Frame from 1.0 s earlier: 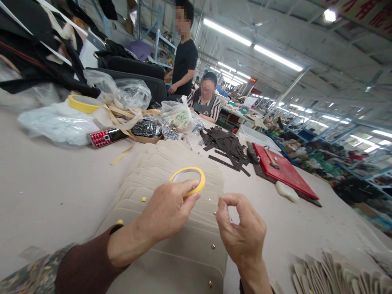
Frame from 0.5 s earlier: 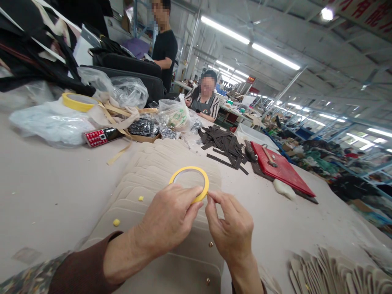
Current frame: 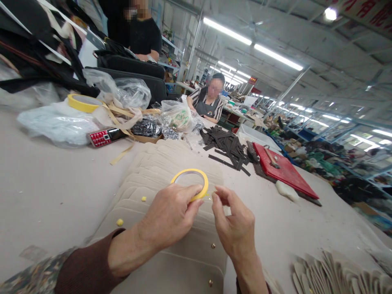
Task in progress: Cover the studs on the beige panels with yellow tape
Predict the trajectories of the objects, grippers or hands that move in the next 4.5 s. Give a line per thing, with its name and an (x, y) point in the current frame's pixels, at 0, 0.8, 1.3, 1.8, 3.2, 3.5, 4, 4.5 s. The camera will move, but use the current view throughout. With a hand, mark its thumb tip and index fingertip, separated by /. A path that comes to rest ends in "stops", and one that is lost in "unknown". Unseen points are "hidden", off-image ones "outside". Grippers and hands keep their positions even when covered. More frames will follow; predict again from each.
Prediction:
thin yellow tape roll: (189, 185) (186, 190) (185, 196) (186, 226) (163, 268) (162, 269) (161, 268) (159, 277)
left hand: (199, 199)/(201, 199) (199, 204)/(203, 198) (203, 206)/(199, 205) (215, 246)/(205, 254) outside outside outside outside

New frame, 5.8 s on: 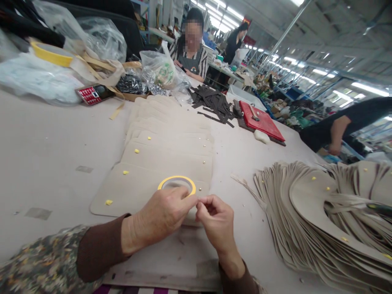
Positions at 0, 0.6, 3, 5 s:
thin yellow tape roll: (177, 189) (176, 183) (189, 176) (188, 172)
left hand: (187, 203)/(190, 210) (184, 200)/(183, 204) (196, 186)/(198, 192) (192, 185)/(196, 185)
right hand: (199, 202)/(197, 205) (200, 188)/(199, 193) (207, 184)/(204, 187) (200, 193)/(202, 197)

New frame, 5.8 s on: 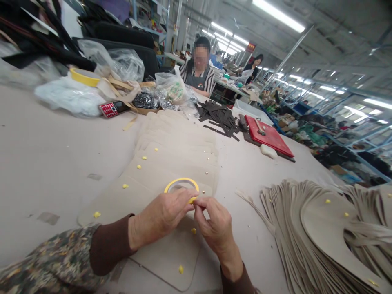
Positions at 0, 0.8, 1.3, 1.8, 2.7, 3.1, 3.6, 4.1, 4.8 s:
thin yellow tape roll: (181, 191) (186, 184) (180, 184) (179, 184) (183, 188) (186, 188) (187, 181) (184, 182) (182, 183)
left hand: (190, 204)/(200, 199) (195, 197)/(193, 204) (188, 201)/(186, 204) (187, 200)/(185, 205) (192, 199)/(202, 189) (194, 198)/(200, 197) (195, 194)/(194, 200) (192, 197)/(190, 201) (187, 196)/(190, 200)
right hand: (201, 205)/(193, 208) (209, 188)/(209, 194) (203, 190)/(203, 196) (209, 191)/(209, 194) (206, 203)/(204, 196) (205, 201)/(198, 203) (209, 191)/(209, 195) (203, 193)/(203, 198) (205, 193)/(203, 196)

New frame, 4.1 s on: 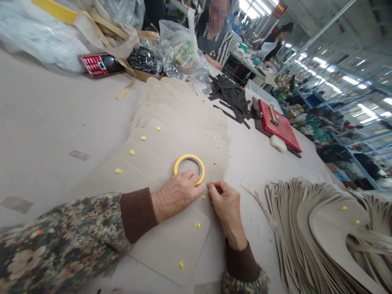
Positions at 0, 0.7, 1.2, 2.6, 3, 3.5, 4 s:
left hand: (197, 188)/(195, 192) (192, 187)/(194, 192) (201, 187)/(212, 179) (196, 190)/(194, 194) (194, 189)/(193, 194) (193, 185)/(195, 190) (201, 188)/(214, 177)
right hand: (210, 184)/(208, 189) (211, 184)/(208, 187) (216, 192)/(213, 186) (212, 175)/(210, 179) (217, 176)/(216, 178) (211, 180)/(208, 185) (213, 192)/(207, 186)

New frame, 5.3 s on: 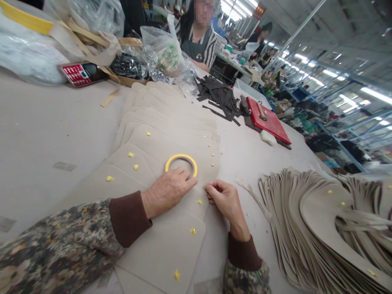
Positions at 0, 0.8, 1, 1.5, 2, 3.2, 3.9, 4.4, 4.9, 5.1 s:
thin yellow tape roll: (181, 167) (181, 168) (184, 167) (189, 174) (189, 166) (182, 165) (186, 165) (189, 167) (185, 166) (195, 171)
left hand: (186, 184)/(187, 189) (188, 183)/(189, 187) (188, 183)/(193, 186) (198, 188)/(206, 178) (201, 176)/(200, 185) (190, 179)/(189, 185) (196, 179)/(205, 174) (198, 182)/(206, 178) (197, 178)/(198, 184) (202, 183)/(202, 188)
right hand: (206, 185)/(206, 191) (206, 185)/(203, 189) (204, 190)/(203, 195) (208, 190)/(200, 190) (213, 182)/(208, 182) (213, 176)/(210, 179) (207, 183)/(204, 180) (207, 184)/(201, 187) (206, 182)/(202, 181) (214, 177)/(211, 179)

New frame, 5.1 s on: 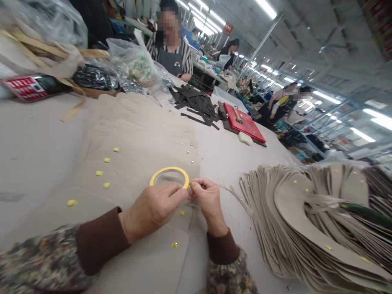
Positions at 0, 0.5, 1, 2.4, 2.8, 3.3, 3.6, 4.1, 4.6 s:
thin yellow tape roll: (170, 180) (160, 171) (158, 175) (161, 174) (163, 171) (160, 170) (159, 170) stops
left hand: (177, 193)/(179, 198) (169, 187)/(169, 190) (167, 189)/(168, 193) (172, 187)/(175, 189) (175, 187)/(174, 195) (169, 185)/(168, 189) (170, 186)/(168, 190) stops
right hand: (191, 184)/(189, 187) (188, 184)/(187, 188) (192, 184)/(190, 188) (183, 192)/(177, 196) (182, 186)/(180, 190) (189, 177)/(188, 183) (186, 176)/(185, 181) (191, 176)/(191, 175) (184, 179)/(182, 183)

